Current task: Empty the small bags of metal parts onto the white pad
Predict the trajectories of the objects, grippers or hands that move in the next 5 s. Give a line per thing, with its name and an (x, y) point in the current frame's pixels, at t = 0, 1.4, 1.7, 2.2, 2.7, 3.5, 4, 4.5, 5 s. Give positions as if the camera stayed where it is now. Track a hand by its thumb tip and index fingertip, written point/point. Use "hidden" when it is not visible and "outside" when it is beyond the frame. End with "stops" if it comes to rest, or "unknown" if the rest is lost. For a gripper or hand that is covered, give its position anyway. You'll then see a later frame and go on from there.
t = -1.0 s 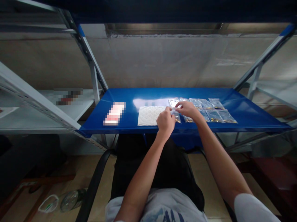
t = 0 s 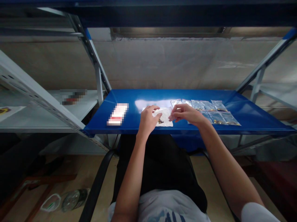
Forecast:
small clear zip bag of metal parts: (164, 117) (164, 115) (165, 116) (164, 116) (163, 116) (164, 115) (164, 112) (159, 108) (156, 113)
left hand: (161, 114)/(160, 110) (167, 111)/(166, 112) (166, 111)/(166, 113) (165, 109)/(164, 112) (164, 110)/(164, 112) (164, 111)/(164, 114) (163, 110)/(162, 112) (158, 108)/(155, 107) (151, 110)/(149, 108)
right hand: (170, 115)/(173, 115) (165, 115)/(164, 115) (165, 116)/(163, 116) (166, 116)/(163, 116) (164, 114)/(163, 116) (167, 113)/(164, 113) (169, 110)/(166, 110) (167, 105)/(166, 105) (162, 109)/(165, 111)

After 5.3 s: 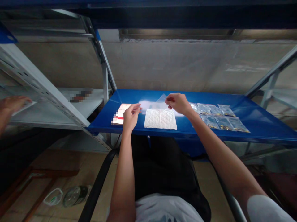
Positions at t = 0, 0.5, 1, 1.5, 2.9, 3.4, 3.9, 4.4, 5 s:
small clear zip bag of metal parts: (161, 103) (153, 106) (155, 105) (158, 97) (149, 102) stops
small clear zip bag of metal parts: (182, 105) (182, 105) (182, 105) (182, 105) (182, 105) (182, 105) (184, 108) (169, 100) (157, 111)
left hand: (140, 108)/(142, 105) (148, 113)/(151, 107) (148, 113)/(151, 108) (152, 103)/(145, 98) (146, 103)/(146, 102) (178, 111)/(178, 110) (179, 109)/(179, 112) (172, 111)/(175, 107) (158, 106)/(160, 105)
right hand: (165, 102)/(166, 104) (156, 104)/(156, 105) (158, 103)/(157, 103) (162, 99)/(165, 99) (155, 99)/(155, 98) (192, 101)/(193, 97) (197, 112)/(200, 111) (173, 106)/(173, 104) (169, 112)/(168, 112)

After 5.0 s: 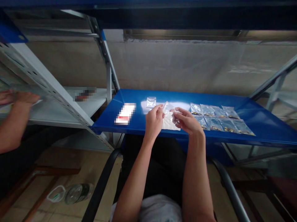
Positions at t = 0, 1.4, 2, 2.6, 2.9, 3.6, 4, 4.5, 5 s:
small clear zip bag of metal parts: (169, 113) (171, 115) (170, 115) (170, 114) (170, 114) (165, 112) (169, 108) (167, 108) (166, 107)
left hand: (162, 107)/(165, 106) (172, 110)/(173, 115) (168, 112)/(170, 115) (166, 112)/(167, 113) (169, 112)/(171, 110) (159, 113)/(160, 108) (168, 116)/(165, 102) stops
right hand: (173, 113)/(172, 113) (170, 110)/(168, 114) (169, 110)/(166, 113) (175, 109)/(173, 114) (170, 110)/(169, 115) (169, 110)/(169, 110) (175, 104)/(175, 105) (168, 105)/(166, 105) (167, 105)/(165, 104)

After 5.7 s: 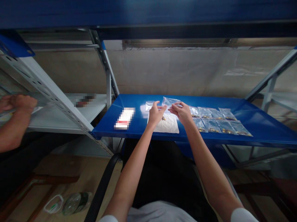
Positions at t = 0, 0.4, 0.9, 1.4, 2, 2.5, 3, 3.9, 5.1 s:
small clear zip bag of metal parts: (170, 105) (162, 102) (159, 107) stops
small clear zip bag of metal parts: (200, 125) (200, 125) (200, 125) (200, 125) (198, 124) (195, 127) (181, 121) (166, 126) (166, 123)
left hand: (165, 106)/(160, 102) (158, 100)/(160, 96) (158, 108)/(157, 105) (158, 107)/(159, 106) (195, 125)/(193, 120) (187, 122)/(189, 124) (176, 118)/(180, 120) (166, 120)/(166, 123) (166, 120)/(164, 122)
right hand: (171, 104)/(175, 105) (166, 106)/(168, 101) (160, 108)/(160, 105) (168, 105)/(168, 104) (196, 128)/(199, 131) (190, 127)/(195, 128) (173, 116)/(179, 119) (167, 120)/(167, 122) (163, 118)/(166, 121)

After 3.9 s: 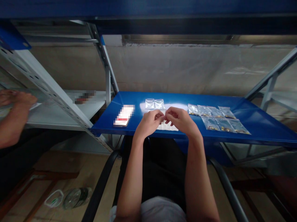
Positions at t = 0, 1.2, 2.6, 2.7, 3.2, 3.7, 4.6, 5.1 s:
small clear zip bag of metal parts: (165, 121) (165, 118) (165, 117) (166, 117) (164, 113) (169, 110) stops
left hand: (165, 117)/(165, 120) (165, 117)/(164, 118) (160, 112)/(166, 112) (158, 114)/(166, 114) (161, 111)/(163, 107) (160, 109)/(160, 105) (172, 117)/(166, 106) (171, 118)/(166, 105)
right hand: (167, 116)/(166, 118) (162, 114)/(166, 117) (169, 113)/(170, 117) (168, 113)/(169, 117) (167, 109)/(165, 111) (176, 110)/(178, 111) (169, 109)/(169, 108) (169, 105)/(169, 107)

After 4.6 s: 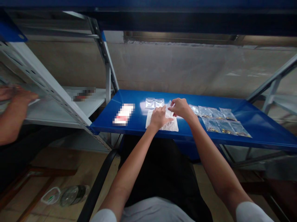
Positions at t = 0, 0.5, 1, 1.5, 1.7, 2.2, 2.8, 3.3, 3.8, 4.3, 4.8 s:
small clear zip bag of metal parts: (169, 110) (170, 110) (175, 100) (172, 98) (171, 102) stops
small clear zip bag of metal parts: (195, 110) (195, 110) (195, 110) (195, 110) (195, 110) (195, 110) (193, 110) (191, 113) (180, 111) (166, 114) (165, 116)
left hand: (172, 118)/(166, 106) (172, 118)/(167, 106) (172, 109)/(166, 99) (169, 101)/(170, 93) (167, 100)/(168, 93) (165, 106)/(163, 106) (184, 109)/(186, 107) (187, 113)/(186, 110) (182, 109)/(184, 111) (168, 111)/(171, 111) (166, 111)/(167, 112)
right hand: (170, 109)/(169, 109) (170, 105)/(170, 107) (180, 98)/(180, 100) (176, 103)/(178, 99) (173, 106)/(172, 103) (170, 107)/(167, 106) (193, 112)/(191, 110) (188, 119)/(187, 120) (180, 105)/(180, 107) (168, 111)/(168, 104) (166, 110)/(166, 112)

